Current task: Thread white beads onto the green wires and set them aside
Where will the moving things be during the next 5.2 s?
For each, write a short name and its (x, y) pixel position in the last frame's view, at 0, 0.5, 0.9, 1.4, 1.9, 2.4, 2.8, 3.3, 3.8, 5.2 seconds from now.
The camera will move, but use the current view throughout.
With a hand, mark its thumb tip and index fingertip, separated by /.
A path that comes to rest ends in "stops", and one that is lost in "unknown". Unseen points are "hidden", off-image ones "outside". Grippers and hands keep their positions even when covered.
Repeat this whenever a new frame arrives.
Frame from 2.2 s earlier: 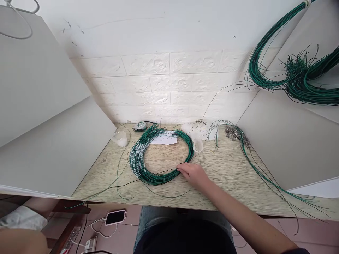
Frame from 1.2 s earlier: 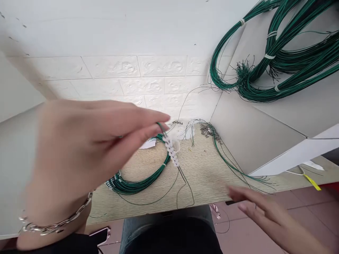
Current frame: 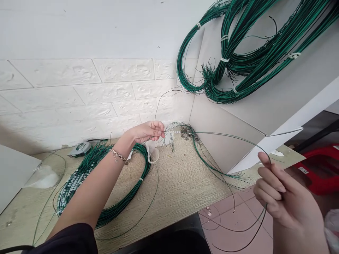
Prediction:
green wire with white beads: (254, 145) (214, 126) (211, 139) (215, 139) (201, 139) (197, 135) (198, 136) (197, 138) (199, 141) hidden
left hand: (163, 136)/(165, 132) (170, 133)/(174, 129) (172, 132)/(175, 125) (175, 132)/(174, 124) (172, 129)/(174, 128) (167, 132)/(169, 129) (180, 128)/(181, 123) (191, 134)/(194, 135) unknown
right hand: (270, 164)/(260, 156) (218, 137)/(212, 131) (221, 147)/(213, 141) (222, 161)/(216, 156) (204, 147)/(198, 144) (202, 144)/(196, 137) (203, 145)/(197, 138) (201, 149)/(198, 140) (203, 152)/(200, 143) (144, 174)/(145, 168)

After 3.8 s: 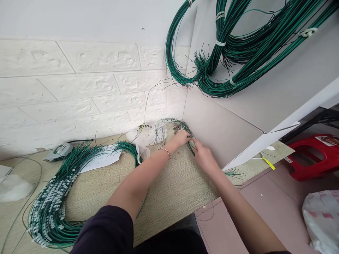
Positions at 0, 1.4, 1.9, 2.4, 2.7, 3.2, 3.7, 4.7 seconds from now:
green wire with white beads: hidden hidden (61, 235) (71, 207) (70, 206) (89, 193) (89, 199) (83, 205)
right hand: (197, 150)/(193, 140) (129, 182)/(132, 173) (57, 242)/(75, 238) (76, 206)/(73, 213) (67, 209)/(68, 216) (89, 197)/(85, 203) (90, 210)/(88, 215) (89, 215)/(88, 220)

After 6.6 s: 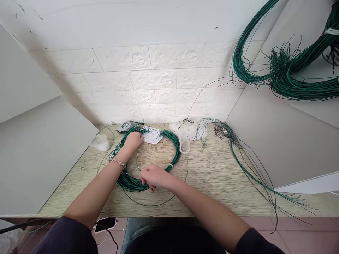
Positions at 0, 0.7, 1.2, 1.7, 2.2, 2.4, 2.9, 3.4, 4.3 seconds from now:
green wire with white beads: (140, 169) (141, 170) (141, 170) (141, 172) (140, 173) (143, 165) (152, 160) stops
left hand: (143, 138)/(142, 141) (141, 138)/(140, 141) (141, 139)/(142, 141) (141, 132)/(143, 133) (140, 132)/(141, 136) (127, 125)/(129, 127) (120, 124)/(120, 123) (127, 127)/(127, 124) (128, 126)/(128, 122)
right hand: (145, 179)/(143, 183) (145, 178)/(143, 183) (145, 178)/(144, 182) (145, 179)/(143, 184) (144, 180)/(142, 185) (145, 165)/(144, 174) (153, 160)/(151, 166) (154, 161)/(154, 167) (161, 168)/(154, 166)

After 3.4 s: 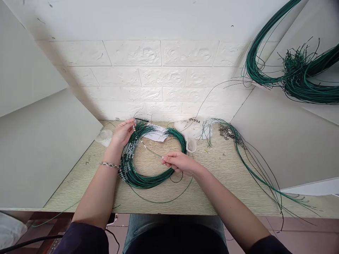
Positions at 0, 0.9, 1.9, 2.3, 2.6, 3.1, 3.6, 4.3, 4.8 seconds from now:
green wire with white beads: (161, 157) (162, 156) (161, 155) (165, 150) (165, 150) (165, 155) (165, 153) (172, 146) (172, 145)
left hand: (134, 123)/(134, 120) (135, 122)/(136, 118) (153, 127)/(151, 120) (154, 127)/(151, 120) (155, 128)/(150, 119) (157, 131)/(154, 119) (162, 134)/(158, 118) (163, 131)/(162, 126) (163, 131)/(162, 125)
right hand: (163, 158)/(162, 164) (170, 165)/(162, 163) (163, 159)/(160, 159) (166, 151)/(163, 153) (166, 151)/(163, 153) (168, 160)/(159, 146) (162, 157)/(162, 150) (169, 145)/(172, 149) (169, 145)/(171, 150)

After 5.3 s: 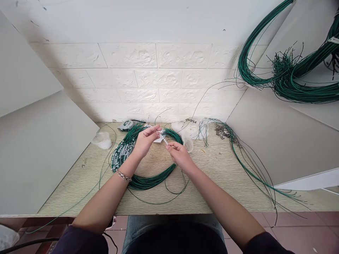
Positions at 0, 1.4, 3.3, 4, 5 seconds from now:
left hand: (160, 133)/(160, 126) (163, 138)/(161, 124) (165, 141)/(163, 125) (169, 145)/(172, 141) (164, 138)/(163, 130)

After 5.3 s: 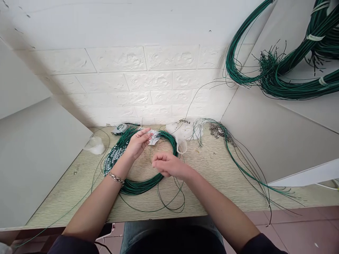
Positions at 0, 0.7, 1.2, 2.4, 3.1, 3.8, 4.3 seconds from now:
green wire with white beads: (153, 162) (152, 191) (160, 148) (159, 154) (159, 154) (157, 157) (154, 159)
left hand: (151, 135)/(150, 129) (185, 126)/(185, 126) (153, 132)/(162, 134) (152, 139)/(155, 135) (149, 138)/(151, 133) (151, 141)/(144, 126) (137, 133)/(138, 128)
right hand: (153, 165)/(155, 166) (156, 193)/(158, 195) (160, 146)/(159, 151) (161, 155)/(158, 152) (160, 159)/(157, 152) (156, 158)/(158, 159) (153, 162)/(154, 163)

